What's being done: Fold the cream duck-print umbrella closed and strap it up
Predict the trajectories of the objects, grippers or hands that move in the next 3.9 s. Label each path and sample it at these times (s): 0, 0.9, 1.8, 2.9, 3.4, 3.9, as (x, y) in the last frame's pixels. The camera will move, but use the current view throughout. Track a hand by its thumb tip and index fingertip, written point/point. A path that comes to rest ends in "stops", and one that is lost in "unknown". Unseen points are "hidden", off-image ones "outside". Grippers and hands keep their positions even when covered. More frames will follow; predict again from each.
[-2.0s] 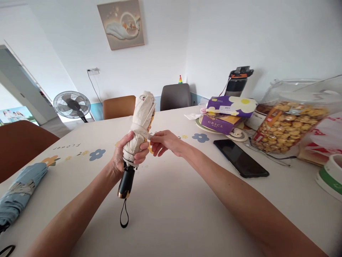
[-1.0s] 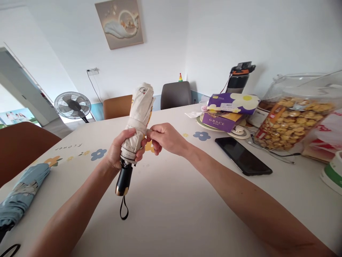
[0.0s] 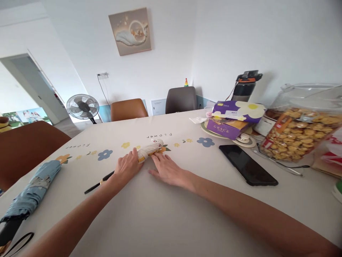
cream duck-print umbrella: (143, 153) (140, 164) (142, 170) outside outside outside
left hand: (142, 160)/(136, 153) (138, 175)/(135, 170) (142, 179)/(135, 174) outside unknown
right hand: (150, 169)/(151, 161) (153, 175)/(146, 156) (151, 173)/(144, 169) outside outside unknown

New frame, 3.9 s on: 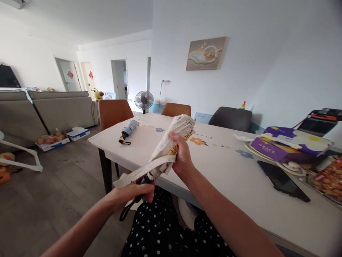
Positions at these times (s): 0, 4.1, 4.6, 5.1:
cream duck-print umbrella: (168, 151) hidden hidden (49, 112)
right hand: (171, 134)/(171, 137) (159, 164)/(162, 161) (159, 165)/(162, 160) (159, 164)/(163, 156)

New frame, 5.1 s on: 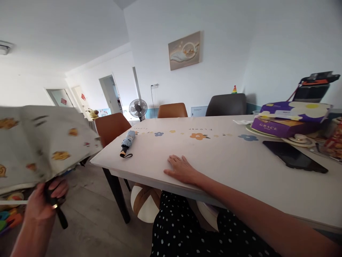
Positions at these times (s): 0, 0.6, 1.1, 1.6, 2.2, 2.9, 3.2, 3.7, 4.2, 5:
cream duck-print umbrella: (43, 146) (156, 118) (193, 119) (196, 115) (192, 122) (199, 132) (199, 131) (198, 133) (194, 138) (198, 140)
left hand: (48, 182)/(52, 185) (152, 144)/(151, 147) (183, 133)/(187, 136) (200, 139)/(197, 141) (200, 142)/(199, 148) (204, 152)/(204, 154) (209, 147)/(206, 156) (203, 144)/(204, 155) (200, 151)/(199, 160) (198, 153)/(198, 159)
right hand: (164, 170)/(166, 161) (170, 162)/(169, 155) (199, 140)/(188, 145) (197, 146)/(195, 145) (204, 147)/(204, 149) (211, 146)/(209, 148) (209, 148)/(203, 150) (219, 145)/(215, 146) (231, 142)/(230, 141) (224, 118)/(222, 122)

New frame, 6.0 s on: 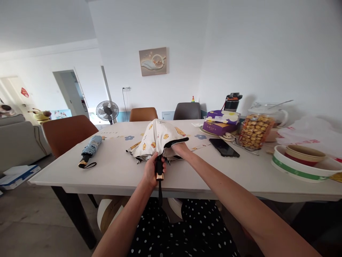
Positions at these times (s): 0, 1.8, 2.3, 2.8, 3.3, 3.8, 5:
left hand: (158, 153)/(162, 158) (166, 153)/(168, 165) (165, 153)/(167, 162) (164, 152)/(166, 161) (160, 151)/(164, 161) (157, 152)/(160, 160) (159, 152)/(160, 160)

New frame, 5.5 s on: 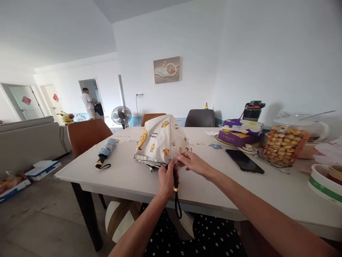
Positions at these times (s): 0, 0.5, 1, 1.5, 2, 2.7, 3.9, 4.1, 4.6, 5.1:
cream duck-print umbrella: (163, 142) (171, 134) (174, 132) (171, 131) (167, 132) (165, 140) (163, 152) stops
left hand: (173, 158)/(176, 170) (179, 161)/(174, 166) (177, 159)/(170, 163) (177, 160)/(175, 162) (166, 156)/(174, 159) (180, 165)/(181, 169) (177, 165)/(175, 169) (176, 166)/(174, 170) stops
right hand: (176, 155)/(180, 161) (170, 149)/(168, 146) (171, 144)/(170, 141) (172, 144)/(170, 142) (171, 142)/(170, 151) (170, 151)/(170, 155) (180, 151)/(179, 164) (183, 155)/(185, 165) (185, 156)/(189, 167) (182, 146)/(182, 151)

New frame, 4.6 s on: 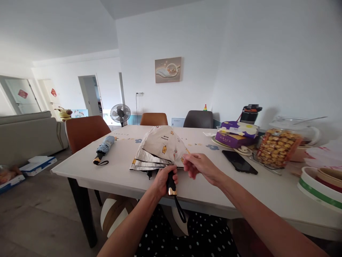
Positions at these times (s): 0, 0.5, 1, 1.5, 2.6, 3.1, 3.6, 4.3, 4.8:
left hand: (177, 165)/(174, 171) (176, 164)/(173, 170) (175, 165)/(173, 169) (176, 166)/(173, 173) (177, 165)/(174, 173) (170, 162)/(173, 164) (168, 157)/(170, 169) (165, 156)/(169, 170) (164, 156)/(167, 172)
right hand: (183, 155)/(186, 166) (180, 145)/(180, 150) (193, 156)/(194, 163) (178, 153)/(181, 160) (175, 149)/(170, 154) (153, 166)/(151, 155) (183, 138)/(178, 134) (189, 151)/(189, 152) (190, 148)/(190, 152)

